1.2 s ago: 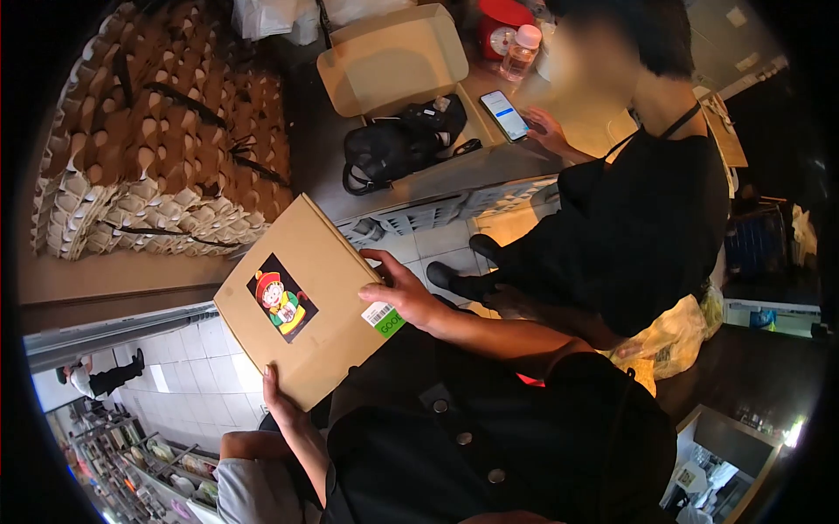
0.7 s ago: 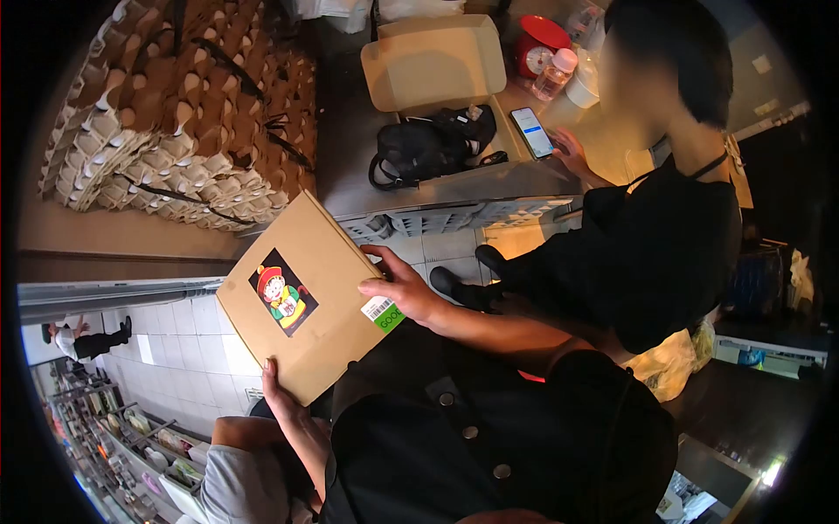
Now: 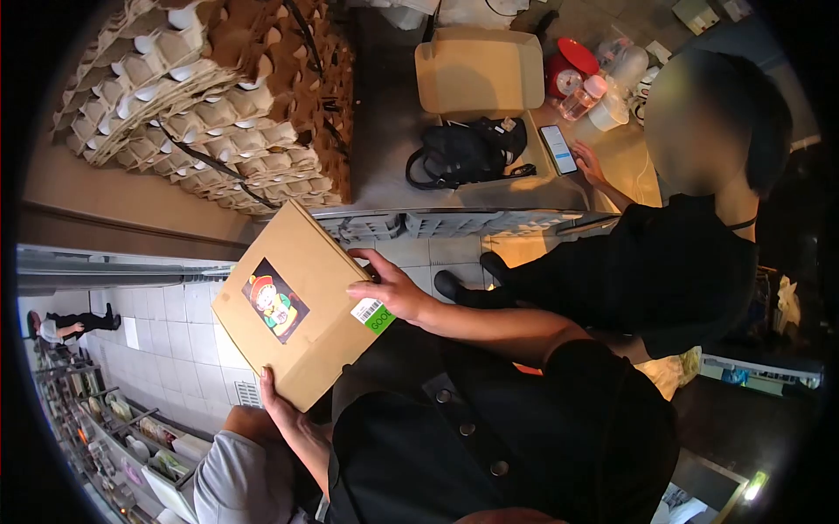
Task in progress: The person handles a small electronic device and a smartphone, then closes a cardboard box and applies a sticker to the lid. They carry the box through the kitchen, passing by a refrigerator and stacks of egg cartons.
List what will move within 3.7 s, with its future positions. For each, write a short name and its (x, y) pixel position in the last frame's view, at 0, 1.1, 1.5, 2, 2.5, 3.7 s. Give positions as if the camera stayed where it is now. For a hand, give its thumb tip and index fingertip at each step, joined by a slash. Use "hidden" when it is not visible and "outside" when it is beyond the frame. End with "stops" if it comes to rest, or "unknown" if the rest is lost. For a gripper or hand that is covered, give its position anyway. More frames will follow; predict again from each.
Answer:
closed cardboard box with cartoon sticker: (296, 305) (221, 327) (222, 339) (229, 329) (181, 376) (140, 449)
left hand: (262, 367)/(269, 353) (197, 382)/(208, 363) (199, 395)/(209, 376) (222, 381)/(221, 367) (202, 414)/(203, 415) (146, 466)/(158, 475)
right hand: (349, 288)/(347, 254) (258, 303)/(267, 290) (249, 303)/(254, 292) (245, 280)/(245, 272) (170, 337)/(171, 332) (122, 417)/(128, 420)

